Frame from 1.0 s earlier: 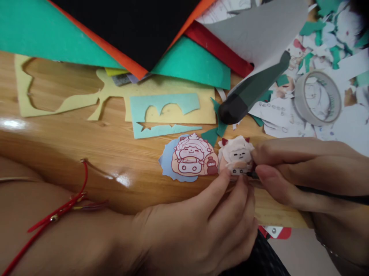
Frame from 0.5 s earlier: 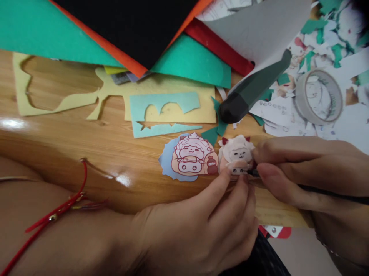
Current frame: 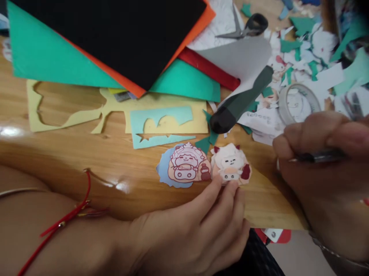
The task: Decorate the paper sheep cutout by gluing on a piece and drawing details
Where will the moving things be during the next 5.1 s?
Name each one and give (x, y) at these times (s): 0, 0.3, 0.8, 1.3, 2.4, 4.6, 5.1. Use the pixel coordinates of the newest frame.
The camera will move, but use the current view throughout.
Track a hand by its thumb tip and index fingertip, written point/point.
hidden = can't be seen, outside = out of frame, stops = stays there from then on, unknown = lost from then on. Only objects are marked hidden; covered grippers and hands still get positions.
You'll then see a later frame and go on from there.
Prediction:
black pen: hidden outside outside hidden outside (335, 169) (333, 169)
left hand: (225, 250)/(251, 220) (228, 246)/(253, 222) (228, 244)/(252, 222) (240, 245)/(256, 220) (249, 240)/(268, 206) (217, 204)/(258, 212) (215, 209)/(252, 209)

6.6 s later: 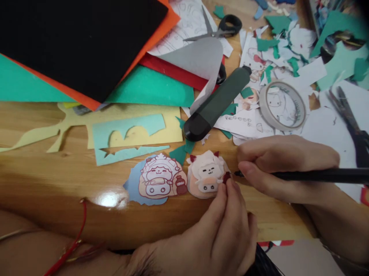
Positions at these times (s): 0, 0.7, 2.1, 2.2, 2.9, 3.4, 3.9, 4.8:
black pen: (308, 176) (311, 170) (309, 178) (308, 180) (309, 179) (305, 186) (302, 185) (304, 183)
left hand: (238, 253)/(256, 216) (223, 249)/(252, 215) (204, 224)/(211, 189) (204, 222)/(215, 188) (220, 242)/(231, 207) (207, 214)/(241, 221) (229, 270)/(251, 220) (227, 262)/(249, 217)
right hand: (237, 159)/(265, 176) (245, 163)/(284, 180) (234, 167)/(265, 190) (233, 168)/(263, 189) (234, 166)/(275, 186) (230, 175)/(258, 188) (234, 175)/(264, 190) (234, 168)/(260, 187)

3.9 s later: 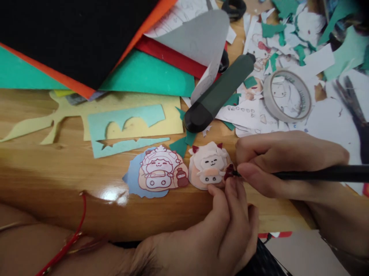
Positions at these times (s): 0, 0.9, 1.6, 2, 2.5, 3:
black pen: (310, 174) (311, 173) (345, 166) (348, 179) (330, 179) (322, 179)
left hand: (230, 260)/(253, 212) (229, 253)/(251, 210) (238, 250)/(266, 218) (231, 252)/(248, 209) (236, 245)/(246, 208) (235, 247)/(247, 211)
right hand: (237, 166)/(268, 182) (237, 160)/(264, 178) (250, 160)/(295, 179) (244, 156)/(294, 178) (240, 162)/(283, 178) (239, 163)/(279, 178)

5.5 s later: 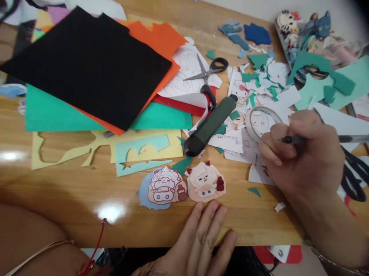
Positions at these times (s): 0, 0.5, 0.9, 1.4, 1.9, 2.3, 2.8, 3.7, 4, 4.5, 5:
black pen: (326, 139) (307, 144) (298, 148) (291, 141) (299, 132) (293, 135) (292, 111) (288, 116) (271, 137) (264, 153) (261, 162)
left hand: (188, 228)/(215, 208) (202, 265)/(229, 239) (215, 262)/(232, 233) (220, 249)/(241, 229) (222, 243)/(242, 231) (227, 233)/(248, 220) (226, 225)/(253, 221) (194, 227)/(215, 213) (189, 232)/(219, 209) (200, 230)/(224, 215) (203, 232)/(226, 212)
right hand: (284, 124)/(309, 140) (270, 130)/(297, 146) (256, 135)/(282, 149) (218, 152)/(238, 165) (213, 146)/(236, 162) (206, 162)/(224, 159) (225, 142)/(245, 149) (222, 155)/(239, 163) (216, 169)/(235, 174) (206, 160)/(235, 174) (201, 157)/(224, 173)

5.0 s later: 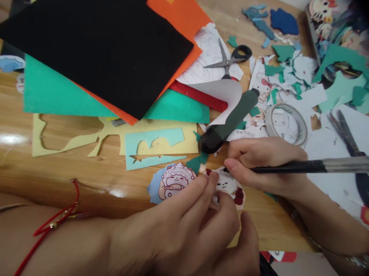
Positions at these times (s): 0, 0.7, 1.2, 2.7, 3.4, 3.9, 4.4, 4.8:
black pen: (300, 167) (290, 170) (287, 168) (292, 163) (290, 163) (288, 164) stops
left hand: (225, 240)/(247, 218) (217, 235)/(244, 221) (217, 246)/(242, 224) (214, 240)/(233, 220) (215, 235)/(228, 219) (214, 239)/(229, 219) (215, 241)/(227, 220) (218, 238)/(228, 218)
right hand: (221, 156)/(246, 175) (220, 160)/(245, 178) (222, 159)/(257, 176) (226, 156)/(257, 178) (228, 156)/(267, 173) (222, 158)/(255, 178) (224, 158)/(251, 179) (225, 156)/(254, 177)

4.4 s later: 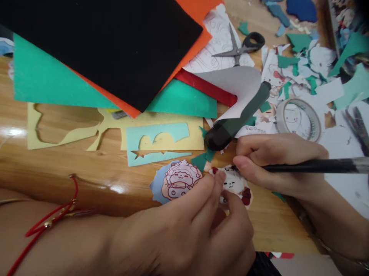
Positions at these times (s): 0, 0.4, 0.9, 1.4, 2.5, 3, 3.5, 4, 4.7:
black pen: (307, 166) (306, 165) (304, 163) (302, 166) (299, 165) (303, 161) outside hidden hidden
left hand: (223, 245)/(234, 221) (226, 241)/(235, 219) (230, 239)/(231, 213) (229, 248)/(232, 216) (224, 251)/(234, 224) (226, 250)/(235, 222) (205, 249)/(241, 263) (224, 271)/(244, 248) (219, 263)/(248, 247)
right hand: (232, 156)/(261, 179) (233, 154)/(265, 177) (232, 156)/(263, 182) (231, 154)/(263, 177) (232, 153)/(263, 180) (235, 154)/(265, 176) (323, 99)/(366, 127) (317, 135)/(357, 163) (259, 170)/(300, 190)

